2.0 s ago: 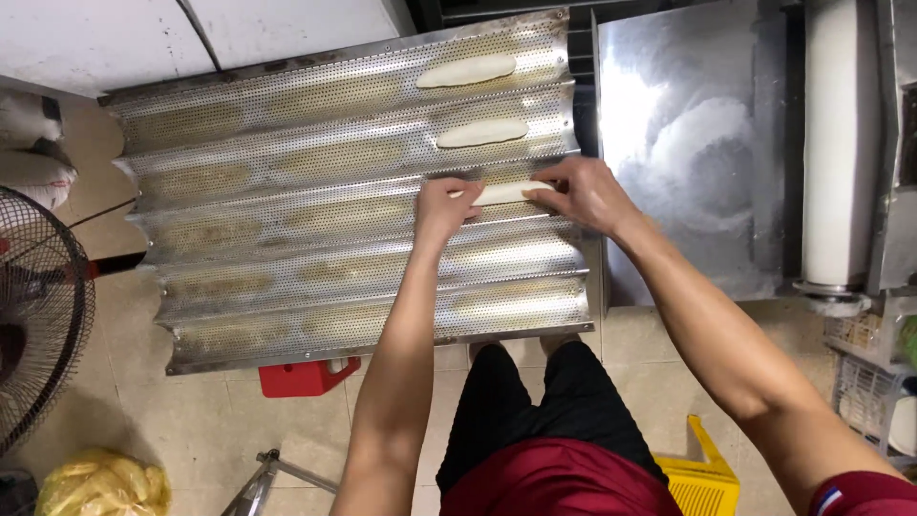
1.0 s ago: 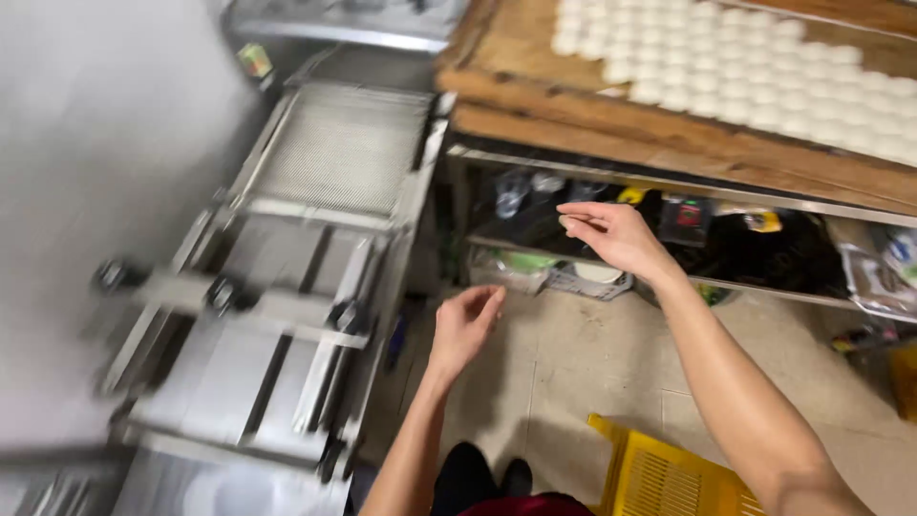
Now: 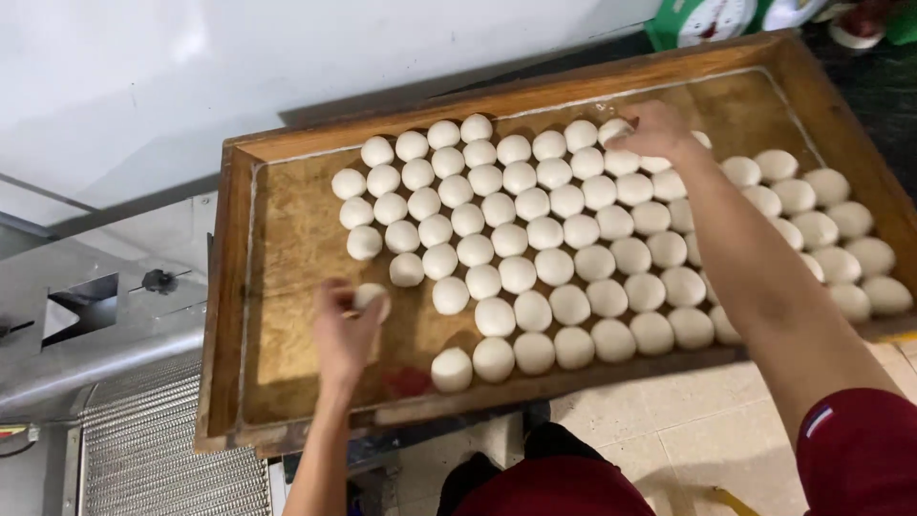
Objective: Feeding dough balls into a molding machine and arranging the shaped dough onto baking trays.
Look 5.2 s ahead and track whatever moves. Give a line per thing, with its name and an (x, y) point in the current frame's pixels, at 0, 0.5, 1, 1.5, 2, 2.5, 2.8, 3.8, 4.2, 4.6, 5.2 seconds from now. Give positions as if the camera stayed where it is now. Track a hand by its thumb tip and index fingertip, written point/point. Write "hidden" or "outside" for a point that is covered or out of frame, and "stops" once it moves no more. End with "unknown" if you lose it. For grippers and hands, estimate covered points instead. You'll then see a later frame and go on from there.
round dough ball: (370, 300) (280, 326) (171, 357) (91, 393) (113, 354) (48, 311) hidden hidden hidden hidden hidden
round dough ball: (364, 242) (359, 238) (157, 311) (52, 367) (30, 319) hidden hidden hidden hidden hidden hidden
round dough ball: (616, 133) (650, 82) (210, 207) hidden hidden hidden hidden hidden hidden hidden hidden
round dough ball: (357, 214) (357, 214) hidden hidden hidden hidden hidden (314, 229) (220, 307) (97, 410) (115, 351)
round dough ball: (348, 183) (348, 183) (348, 183) (348, 183) (348, 183) (348, 183) (348, 183) (348, 183) (296, 192) (47, 382) (49, 322)
round dough ball: (476, 129) (476, 129) hidden hidden hidden hidden hidden (449, 123) (345, 147) (54, 311) hidden
left hand: (382, 296)/(355, 287) (357, 223)/(339, 234) (178, 321)/(168, 309) (43, 379)/(71, 353) (50, 377)/(95, 334) (10, 389)/(60, 351) (42, 355)/(96, 319) (289, 193)/(298, 195) (305, 206)/(284, 192) (56, 378)/(73, 358) (46, 358)/(79, 325)
right hand: (613, 137)/(622, 110) (607, 128)/(621, 107) (223, 192)/(217, 187) (49, 320)/(42, 305) (53, 318)/(48, 313) (49, 324)/(49, 307) (97, 247)/(84, 242) (449, 138)/(454, 119) (344, 150)/(338, 122) (68, 313)/(54, 302) (59, 328)/(54, 315)

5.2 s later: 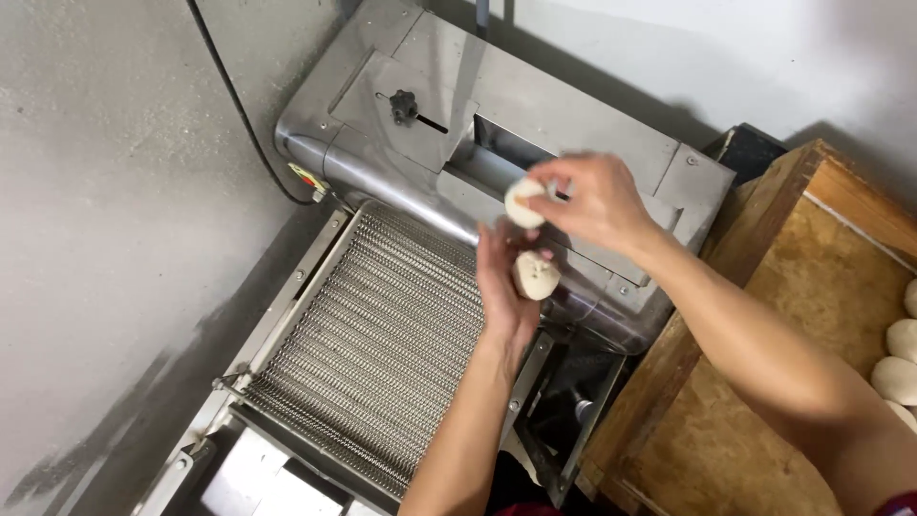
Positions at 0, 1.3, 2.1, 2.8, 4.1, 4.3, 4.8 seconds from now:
left hand: (484, 228)/(524, 214) outside outside outside outside outside outside
right hand: (521, 212)/(519, 188) (657, 343)/(640, 330) outside outside outside outside outside

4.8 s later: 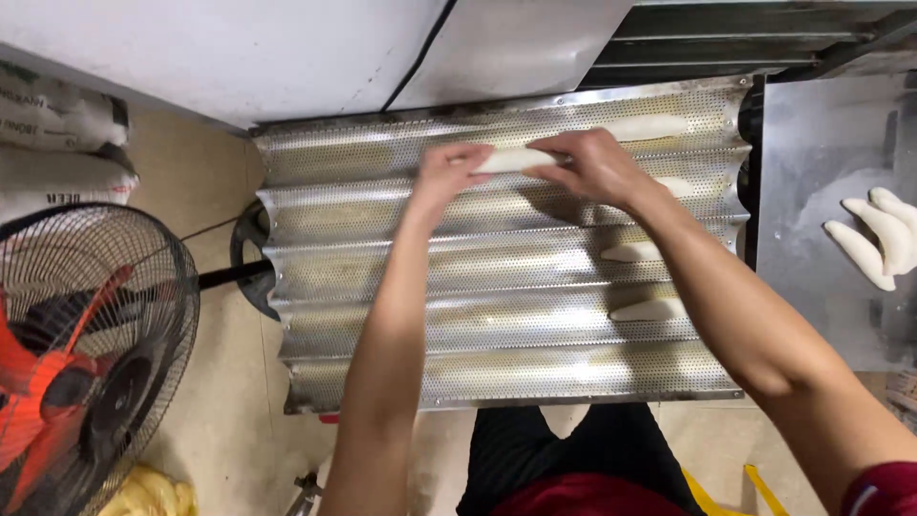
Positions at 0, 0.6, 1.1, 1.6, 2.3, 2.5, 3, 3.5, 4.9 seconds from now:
shaped dough roll: (512, 159) (497, 146) stops
shaped dough roll: hidden hidden outside (524, 209) (503, 202) stops
shaped dough roll: hidden hidden hidden (908, 241) outside outside (874, 261) (504, 260) (509, 246)
shaped dough roll: hidden hidden hidden (898, 224) (898, 224) (898, 224) (898, 224) (898, 224) (526, 317)
left hand: (489, 156)/(495, 152) (528, 154)/(518, 156) (844, 239)/(817, 228) (508, 203)/(511, 203) (661, 227)/(642, 221) (793, 261)/(772, 251) (795, 279)/(777, 257) (483, 260)/(483, 253) (512, 322)/(513, 311)
right hand: (535, 179)/(529, 149) outside outside (566, 225)/(559, 199) (887, 259)/(913, 256) (890, 253)/outside (887, 272)/(866, 246) (541, 279)/(536, 258) (567, 344)/(560, 317)

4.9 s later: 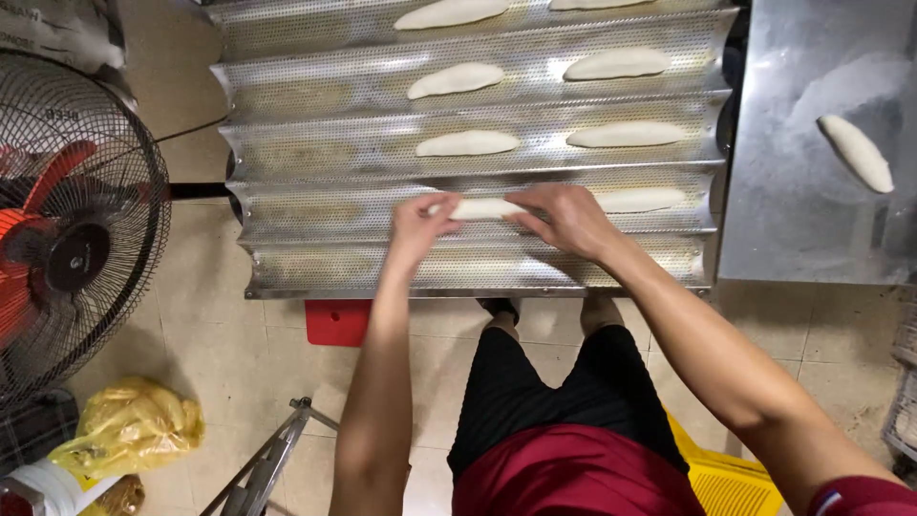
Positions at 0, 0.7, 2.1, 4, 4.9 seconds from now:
shaped dough roll: (855, 153) (897, 144) (844, 342) hidden hidden
left hand: (464, 207)/(468, 199) (588, 193)/(582, 187) outside outside unknown
right hand: (516, 226)/(512, 199) (899, 174)/outside outside outside unknown

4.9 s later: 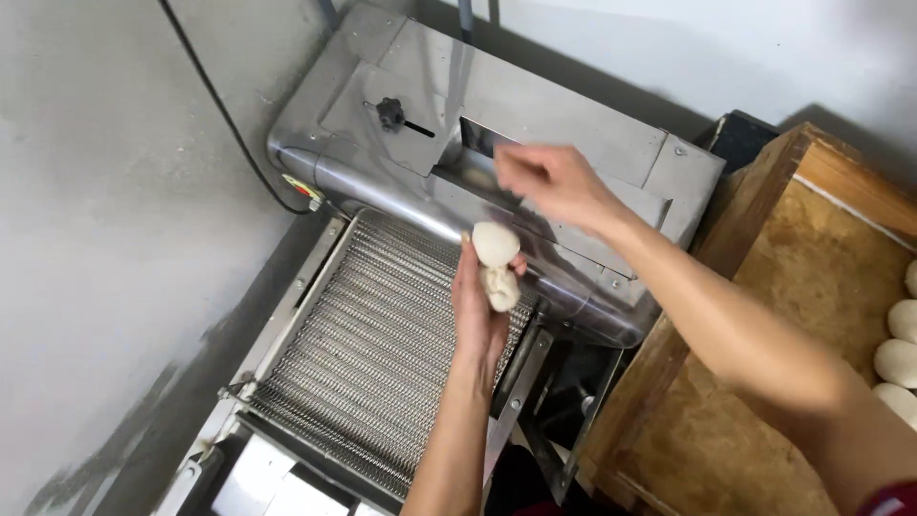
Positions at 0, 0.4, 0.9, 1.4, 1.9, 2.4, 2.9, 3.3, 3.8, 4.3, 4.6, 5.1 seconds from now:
round dough ball: (500, 288) (512, 255) (484, 164) hidden hidden hidden hidden hidden hidden hidden hidden hidden
round dough ball: hidden hidden hidden hidden outside outside (840, 356) (498, 324) (512, 265) (524, 203) (480, 181) hidden
round dough ball: outside outside outside outside outside outside (796, 276) (502, 273) (494, 168) hidden hidden hidden
round dough ball: outside outside outside outside outside outside (846, 237) (485, 166) hidden hidden hidden hidden
left hand: (466, 239)/(501, 232) (452, 235)/(496, 213) (446, 245)/(473, 211) (891, 292)/(865, 245) outside outside (819, 305)/(783, 253) (484, 268)/(504, 260) (468, 236)/(481, 214) (448, 228)/(477, 189) (429, 322)/(459, 278) outside
right hand: (493, 174)/(492, 154) (474, 163)/(472, 146) (478, 176)/(481, 157) outside outside outside (845, 259)/(870, 226) (490, 174)/(490, 161) (493, 179)/(494, 163) (528, 223)/(525, 194) (511, 170)/(510, 161) (557, 453)/(546, 422)

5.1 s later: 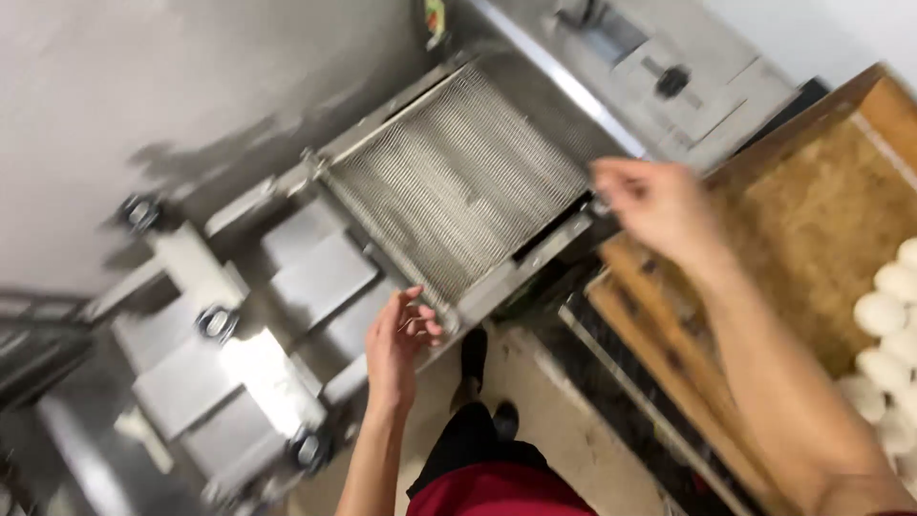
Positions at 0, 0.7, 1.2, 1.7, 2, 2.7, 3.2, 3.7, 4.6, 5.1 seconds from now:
shaped dough roll: hidden hidden (52, 472) outside outside outside stops
shaped dough roll: hidden hidden hidden hidden hidden hidden (48, 488) outside outside outside
shaped dough roll: hidden hidden hidden hidden hidden hidden hidden hidden (152, 430) outside
left hand: (392, 298)/(418, 290) outside outside outside outside outside outside outside outside outside
right hand: (609, 182)/(604, 170) (153, 466)/(168, 453) (50, 481)/(65, 459) outside outside (124, 468)/(136, 453) (41, 497)/(49, 481) outside (164, 441)/(169, 418) outside

